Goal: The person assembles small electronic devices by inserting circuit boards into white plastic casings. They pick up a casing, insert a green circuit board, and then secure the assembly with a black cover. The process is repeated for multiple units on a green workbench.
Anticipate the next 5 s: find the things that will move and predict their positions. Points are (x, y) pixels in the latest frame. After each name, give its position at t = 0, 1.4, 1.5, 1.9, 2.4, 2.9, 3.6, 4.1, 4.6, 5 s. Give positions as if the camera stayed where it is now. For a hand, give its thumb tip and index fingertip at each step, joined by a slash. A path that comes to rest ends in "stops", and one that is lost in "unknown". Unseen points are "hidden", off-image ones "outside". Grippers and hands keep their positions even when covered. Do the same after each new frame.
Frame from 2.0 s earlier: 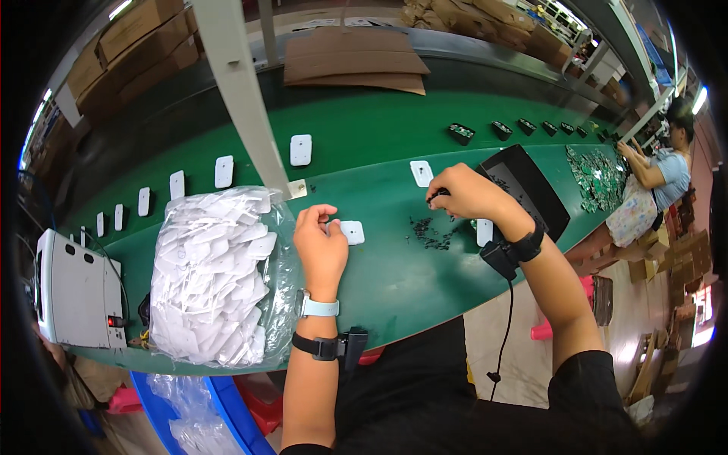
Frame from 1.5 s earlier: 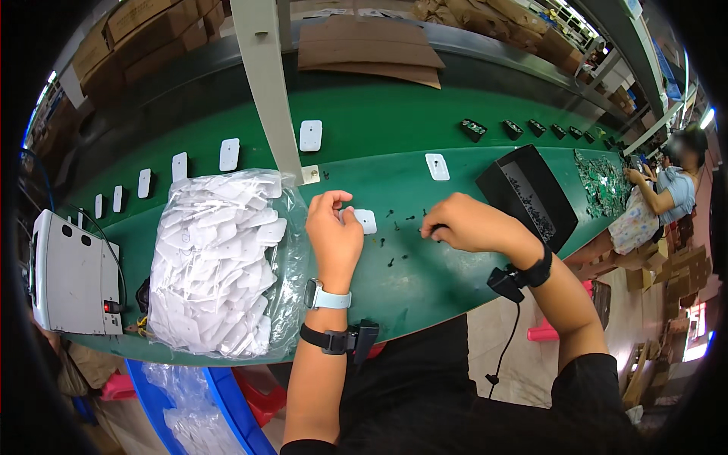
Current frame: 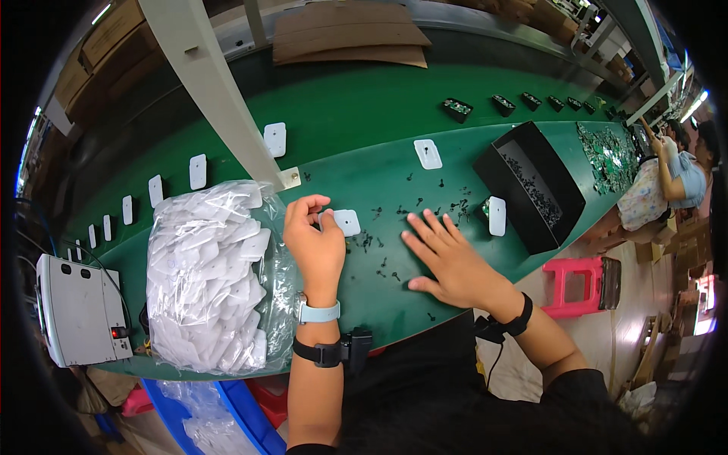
white plastic cover: (345, 222) (330, 198) (336, 201) (346, 199) (363, 198) (364, 199) (370, 197) (364, 208) (372, 219) (346, 196)
black casing with circuit board: (503, 105) (503, 105) (503, 105) (503, 105) (503, 105) (503, 105) (503, 105) (503, 105) (503, 105) (427, 109)
small black pin: hidden hidden hidden hidden (373, 200) (367, 208) (363, 205) (359, 216) (352, 203) (347, 193)
left hand: (325, 215)/(325, 203) (304, 197)/(294, 181) (313, 198)/(304, 183) (321, 202)/(326, 191) (343, 211)/(342, 203) (347, 217)/(329, 187) (352, 219)/(331, 180) (350, 217)/(342, 205) (365, 225)/(365, 213) (346, 199)/(348, 190)
right hand: (411, 289)/(405, 240) (400, 208)/(397, 202) (393, 204)/(390, 203) (383, 216)/(385, 211) (383, 201)/(385, 198) (377, 216)/(383, 207) (374, 212)/(373, 189) (373, 219)/(372, 203) (375, 221)/(369, 200) (433, 118)/(433, 102)

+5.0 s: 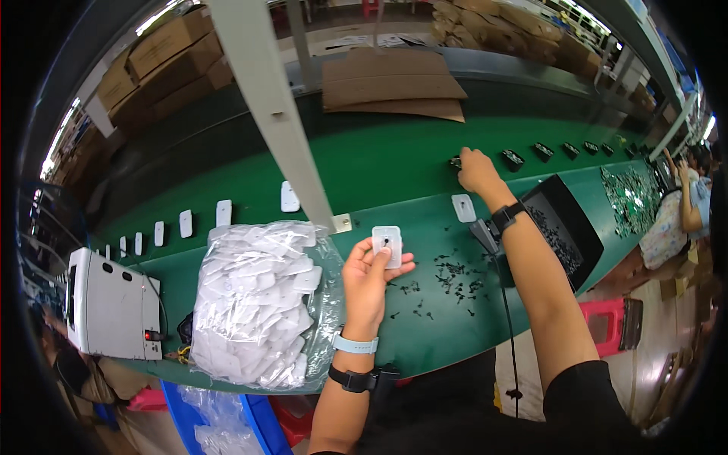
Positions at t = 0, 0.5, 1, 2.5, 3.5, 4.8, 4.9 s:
white plastic cover: (387, 246) (382, 245) (396, 251) (400, 248) (383, 185) (347, 184) (347, 184)
black casing with circuit board: (457, 164) (429, 225) (440, 225) (425, 229) (387, 185) hidden hidden
left hand: (386, 248)/(387, 239) (362, 246)/(380, 232) (386, 261)/(387, 243) (404, 269)/(394, 250) (380, 250)/(368, 235) (296, 271)/(290, 259) (298, 272)/(290, 260)
right hand: (463, 171)/(462, 156) (435, 230)/(422, 209) (416, 250)/(419, 232) (412, 259)/(406, 233) (384, 188)/(380, 174) (409, 262)/(411, 261) (410, 263)/(412, 262)

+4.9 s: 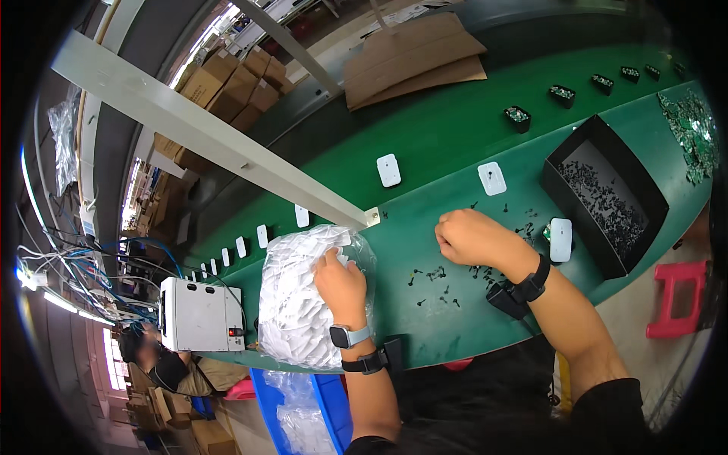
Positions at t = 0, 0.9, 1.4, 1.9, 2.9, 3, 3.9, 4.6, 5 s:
white plastic cover: hidden (401, 240) (404, 242) (409, 242) (411, 235) (398, 237) (412, 238) stops
black casing with circuit board: (516, 118) (516, 118) (516, 118) (516, 118) (498, 120) (451, 136) (417, 229) (420, 230) (407, 218)
small black pin: hidden (422, 236) (413, 240) (414, 239) (413, 231) (398, 235) hidden hidden hidden
left hand: (346, 264)/(338, 254) (393, 251)/(389, 250) (410, 255)/(392, 235) (417, 254)/(403, 232) (407, 238)/(413, 227) (396, 240)/(401, 228) (402, 250)/(406, 230) (420, 258)/(414, 237) (416, 253)/(398, 233)
right hand: (447, 245)/(450, 243) (426, 238)/(428, 234) (423, 241)/(427, 234) (423, 243)/(426, 235) (501, 130)/(499, 111) (464, 139)/(460, 116) (423, 239)/(421, 217) (425, 239)/(424, 221) (417, 247)/(418, 223)

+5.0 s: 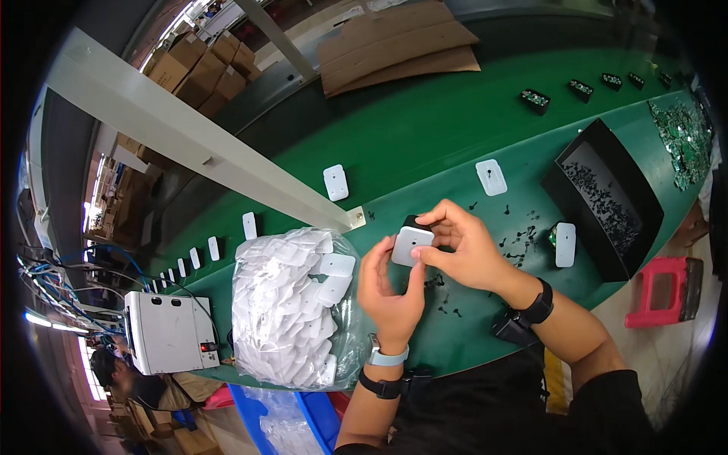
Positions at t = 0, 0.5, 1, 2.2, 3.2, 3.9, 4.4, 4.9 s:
white plastic cover: (412, 246) (413, 257) (417, 153) (388, 161) stops
black casing with circuit board: (417, 226) (411, 241) (425, 149) hidden hidden hidden hidden hidden
white plastic cover: hidden hidden hidden (331, 279) (386, 258) (406, 251) (419, 254) (421, 251)
left hand: (413, 260)/(392, 237) (406, 263)/(399, 243) (415, 249)/(409, 239) (332, 296)/(327, 288) (365, 253)/(366, 249) (405, 252)/(382, 235) (423, 264)/(401, 234) (426, 262)/(408, 235)
right hand: (417, 254)/(416, 226) (416, 269)/(408, 241) (419, 155)/(416, 135) (438, 270)/(443, 265) (426, 259)/(432, 251) (428, 256)/(432, 250) (436, 250)/(437, 245) (433, 249)/(434, 240)

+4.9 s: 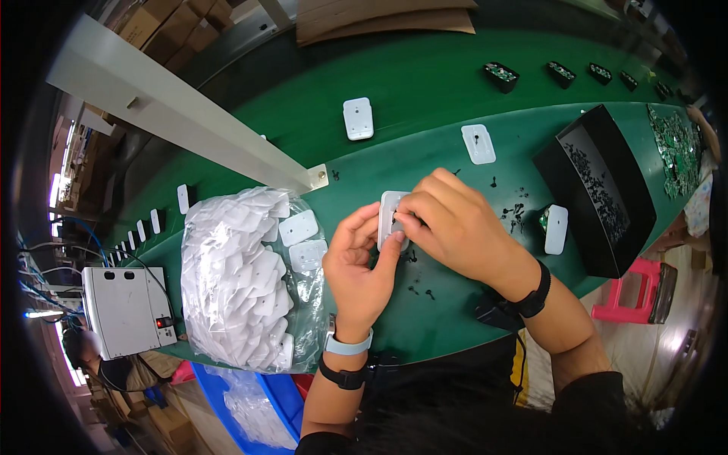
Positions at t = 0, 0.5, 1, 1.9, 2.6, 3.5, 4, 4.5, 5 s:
white plastic cover: (392, 221) (378, 222) (432, 153) (442, 148) stops
white plastic cover: (298, 227) (298, 227) (298, 227) (298, 227) (298, 227) (342, 212) (386, 205) stops
small black pin: (395, 215) (380, 221) (431, 149) (442, 146) stops
left hand: (398, 234)/(379, 201) (372, 224)/(364, 204) (392, 212)/(373, 189) (385, 211)/(380, 201) (357, 216)/(352, 209) (327, 218)/(316, 198) (383, 214)/(368, 184) (386, 221)/(376, 199) (384, 217)/(377, 197)
right hand: (408, 220)/(410, 209) (390, 222)/(389, 204) (450, 143)/(442, 132) (460, 127)/(453, 124) (461, 179)/(461, 176) (409, 217)/(409, 209) (412, 209)/(422, 203) (413, 216)/(423, 211) (407, 214)/(421, 205)

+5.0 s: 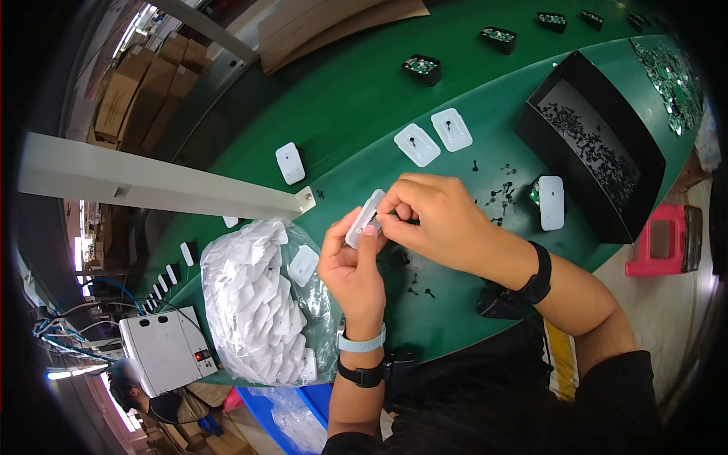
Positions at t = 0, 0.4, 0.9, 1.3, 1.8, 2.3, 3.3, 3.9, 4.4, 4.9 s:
white plastic cover: (365, 218) (373, 226) (355, 208) (343, 201) (361, 196) (380, 202) (373, 200) (366, 183) (354, 115) (319, 132)
black casing with circuit board: (421, 69) (421, 69) (387, 90) (362, 107) (378, 200) (390, 204) (375, 206) (367, 190) (353, 104) hidden
small black pin: (374, 216) (377, 226) (358, 201) (345, 193) (362, 190) hidden hidden hidden hidden hidden
left hand: (368, 227)/(358, 208) (373, 224)/(369, 212) (352, 210)/(358, 200) (333, 211)/(348, 195) (359, 219)/(358, 189) (388, 230)/(380, 200) (383, 229)/(372, 200) (378, 215)/(332, 199) (391, 216)/(380, 208) (316, 263)/(309, 250)
right hand: (385, 221)/(398, 209) (391, 229)/(385, 208) (392, 101)/(396, 73) (381, 112)/(380, 92) (391, 193)/(382, 163) (393, 207)/(384, 177) (395, 219)/(386, 175) (371, 177)/(367, 149) (355, 114)/(347, 89) (414, 202)/(414, 200)

